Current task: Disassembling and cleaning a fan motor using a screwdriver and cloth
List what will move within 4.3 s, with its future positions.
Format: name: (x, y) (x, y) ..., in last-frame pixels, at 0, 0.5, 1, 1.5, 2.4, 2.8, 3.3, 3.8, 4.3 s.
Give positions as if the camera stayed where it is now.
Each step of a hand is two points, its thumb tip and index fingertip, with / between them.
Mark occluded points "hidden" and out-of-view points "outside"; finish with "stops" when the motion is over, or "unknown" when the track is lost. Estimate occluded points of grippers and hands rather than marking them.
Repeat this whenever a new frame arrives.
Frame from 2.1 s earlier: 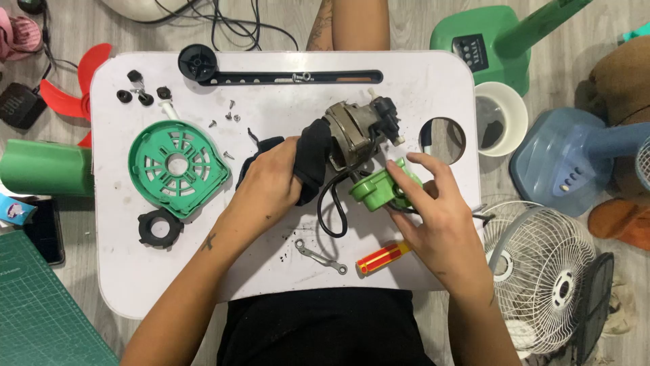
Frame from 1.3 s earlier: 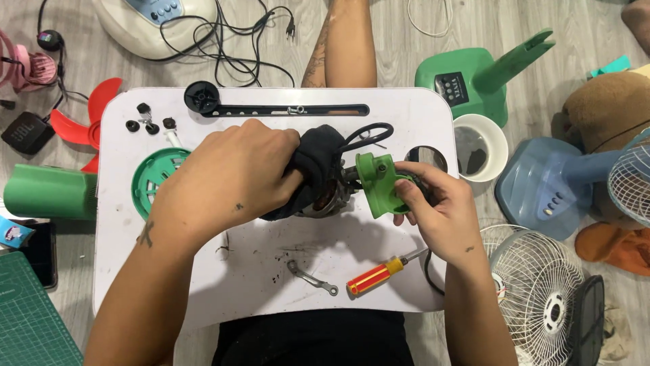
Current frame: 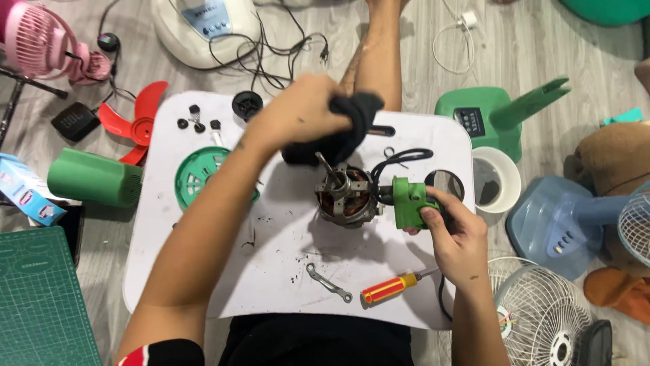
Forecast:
black cloth: (340, 127) (310, 137) stops
metal fan motor: (346, 195) (346, 196) (341, 207) (336, 202) (332, 206) stops
green plastic neck bracket: (411, 203) (411, 204) (411, 214) (392, 216) (379, 220) stops
red and yellow screwdriver: (405, 282) (405, 282) (405, 282) (405, 282) (405, 282) (445, 280) (607, 270) (489, 219) (479, 217)
black motor cable: (408, 156) (409, 155) (407, 145) (401, 159) (386, 164) stops
left hand: (346, 123)/(339, 116) (315, 130)/(355, 143) (360, 100)/(328, 131) (377, 123)/(371, 127) (357, 209)/(358, 191) (389, 291)/(387, 242) (391, 281)/(382, 233) stops
right hand: (425, 208)/(419, 190) (427, 211)/(422, 194) (431, 215)/(422, 197) (402, 230)/(399, 211) (418, 287)/(411, 264) (442, 295)/(441, 266) (620, 279)/(621, 262) (474, 216)/(504, 199) (465, 216)/(492, 200)

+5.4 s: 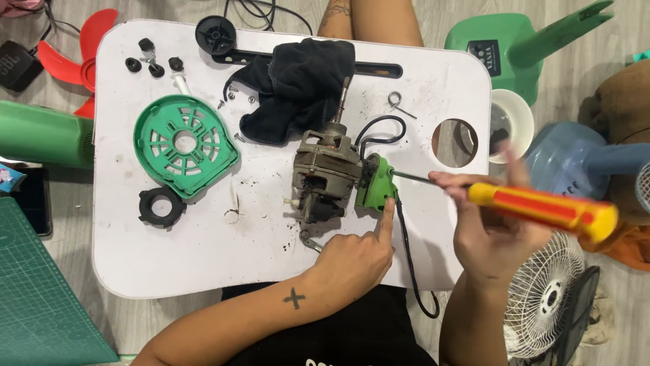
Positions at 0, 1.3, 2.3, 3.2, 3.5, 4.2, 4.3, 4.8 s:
green plastic neck bracket: (378, 184) (358, 161) hidden hidden (362, 200) (351, 205) (350, 206) hidden
red and yellow screwdriver: (498, 197) (546, 151) (525, 150) (470, 82) (519, 136) (500, 120) (510, 93) (494, 101)
left hand: (382, 250)/(383, 197) (568, 160)/(618, 142) (499, 181)/(566, 164) (484, 101)/(540, 54) (464, 159)/(583, 147) (441, 187)/(568, 125) (438, 150)/(614, 90) (479, 134)/(532, 107)
right hand: (448, 185)/(505, 144) (380, 209)/(390, 181) (359, 212)/(368, 184) (358, 207)/(366, 182) (355, 212)/(370, 184) (357, 211)/(360, 196) (358, 210)/(359, 198) (355, 212)/(368, 177)

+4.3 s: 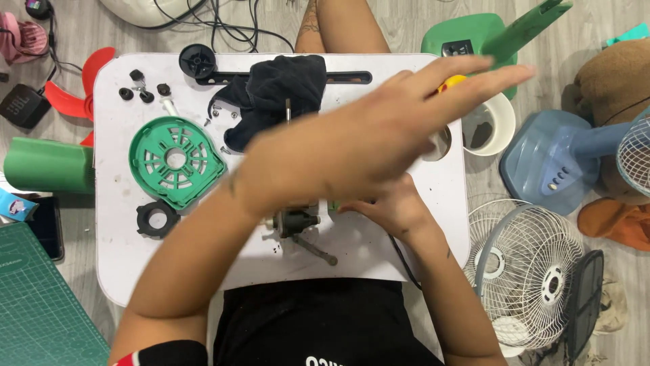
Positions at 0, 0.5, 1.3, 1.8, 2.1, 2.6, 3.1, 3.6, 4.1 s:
green plastic neck bracket: (338, 205) hidden hidden (354, 212) (347, 212) (348, 207) (349, 203) (347, 201) (347, 195)
red and yellow screwdriver: (449, 85) (437, 93) (466, 131) (457, 131) (456, 133) (446, 131) (412, 154) (395, 167) (394, 162)
left hand: (402, 142)/(522, 74) (431, 123)/(465, 95) (460, 163)/(517, 116) (424, 158)/(504, 102) (409, 158)/(503, 107) (435, 146)/(492, 99) (351, 222)/(335, 161) (326, 191)/(325, 173) (327, 185)/(325, 162)
right hand: (346, 208)/(346, 197) (342, 210)/(353, 176) (366, 183)/(369, 157) (376, 175)/(382, 145) (376, 190)/(387, 140) (400, 184)/(421, 126) (460, 134)/(441, 123) (481, 113)/(436, 170) (431, 102)/(398, 148)

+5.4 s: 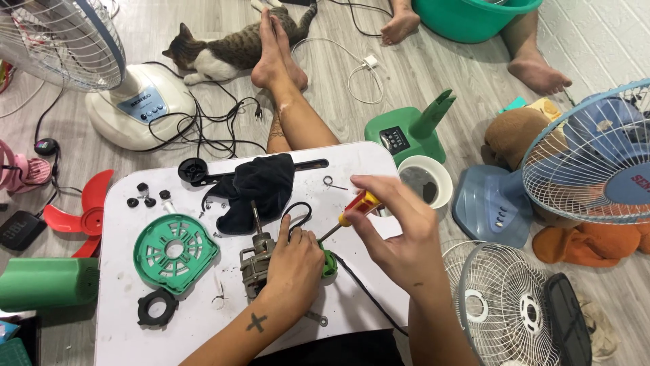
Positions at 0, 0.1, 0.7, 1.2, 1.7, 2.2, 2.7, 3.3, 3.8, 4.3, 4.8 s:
green plastic neck bracket: (328, 263) (328, 262) (326, 261) (327, 261) (326, 263) (324, 266) (323, 263) (324, 262) (322, 264) (323, 266) (318, 272)
red and yellow screwdriver: (352, 211) (353, 209) (354, 205) (345, 208) (354, 211) (358, 203) (365, 204) (367, 201) (361, 208) (365, 202) (354, 201)
left hand: (306, 269)/(303, 248) (307, 268)/(304, 246) (305, 263)/(302, 245) (307, 262)/(302, 243) (308, 258)/(301, 242) (305, 268)/(303, 235) (304, 268)/(303, 232) (305, 267)/(303, 232) (302, 275)/(301, 233) (301, 269)/(299, 236) (324, 238)/(343, 227)
right hand: (341, 217)/(352, 182) (337, 217)/(349, 180) (342, 219)/(353, 180) (356, 215)/(347, 167) (338, 203)/(364, 174) (328, 216)/(355, 170) (346, 221)/(355, 183) (343, 221)/(359, 173) (351, 224)/(348, 188) (369, 214)/(360, 175) (370, 213)/(361, 162)

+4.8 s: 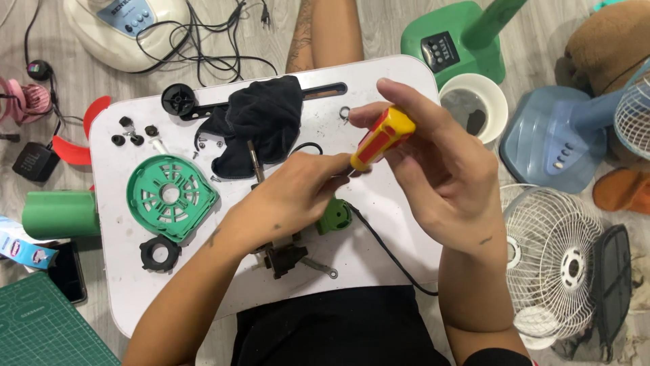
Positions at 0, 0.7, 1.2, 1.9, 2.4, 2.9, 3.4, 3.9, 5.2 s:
metal fan motor: (276, 242) (276, 242) (276, 242) (276, 242) (276, 242) (276, 242) (276, 242) (276, 242) (248, 221)
red and yellow screwdriver: (372, 148) (377, 144) (388, 150) (405, 140) (387, 145) (450, 104) (450, 101) (470, 94) (402, 192)
left hand: (336, 186)/(361, 173) (346, 188)/(338, 173) (326, 188)/(332, 186) (332, 192)/(330, 187) (330, 198)/(330, 195) (331, 199)/(331, 198) (333, 192)/(331, 195) (337, 148)/(337, 151) (300, 254)/(289, 209)
right hand: (394, 163)/(385, 89) (347, 175)/(352, 157) (351, 174)/(351, 146) (361, 176)/(358, 134) (343, 183)/(342, 157) (397, 154)/(401, 120) (400, 146)/(403, 118) (420, 139)/(423, 112) (337, 267)/(332, 188)

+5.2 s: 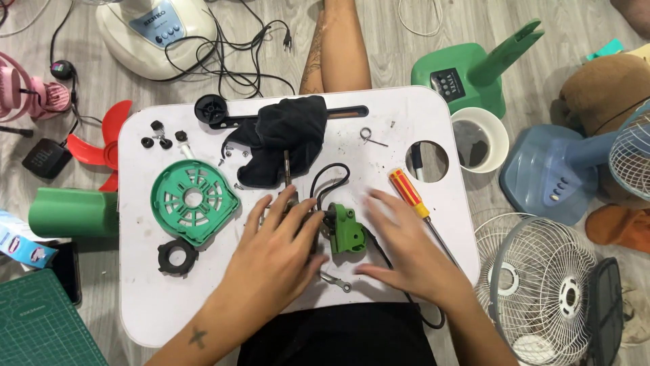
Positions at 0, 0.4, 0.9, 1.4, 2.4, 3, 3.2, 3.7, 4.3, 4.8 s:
metal fan motor: (287, 219) (287, 217) (283, 215) (285, 217) (300, 226) stops
green plastic neck bracket: (346, 230) (374, 226) (449, 252) (563, 226) (474, 254) (460, 251) (440, 254) (411, 257) (415, 257) (443, 271)
black motor cable: (335, 168) (343, 163) (372, 195) (412, 209) (395, 202) (418, 241) (382, 206) (393, 187) (379, 187) (382, 194)
left hand: (325, 257)/(318, 212) (318, 236)/(314, 213) (315, 237)/(313, 213) (297, 245)/(308, 211) (431, 273)/(435, 230) (396, 249)/(401, 245) (407, 271)/(407, 213) (395, 275)/(392, 234) (394, 274)/(407, 240) (421, 292)/(420, 246)
right hand: (354, 273)/(358, 196) (364, 262)/(359, 198) (426, 292)/(442, 213) (516, 250)/(596, 179) (438, 305)/(464, 217) (421, 282)/(461, 215) (431, 277)/(447, 229) (449, 285)/(454, 276) (465, 280)/(441, 258) (450, 299)/(444, 250)

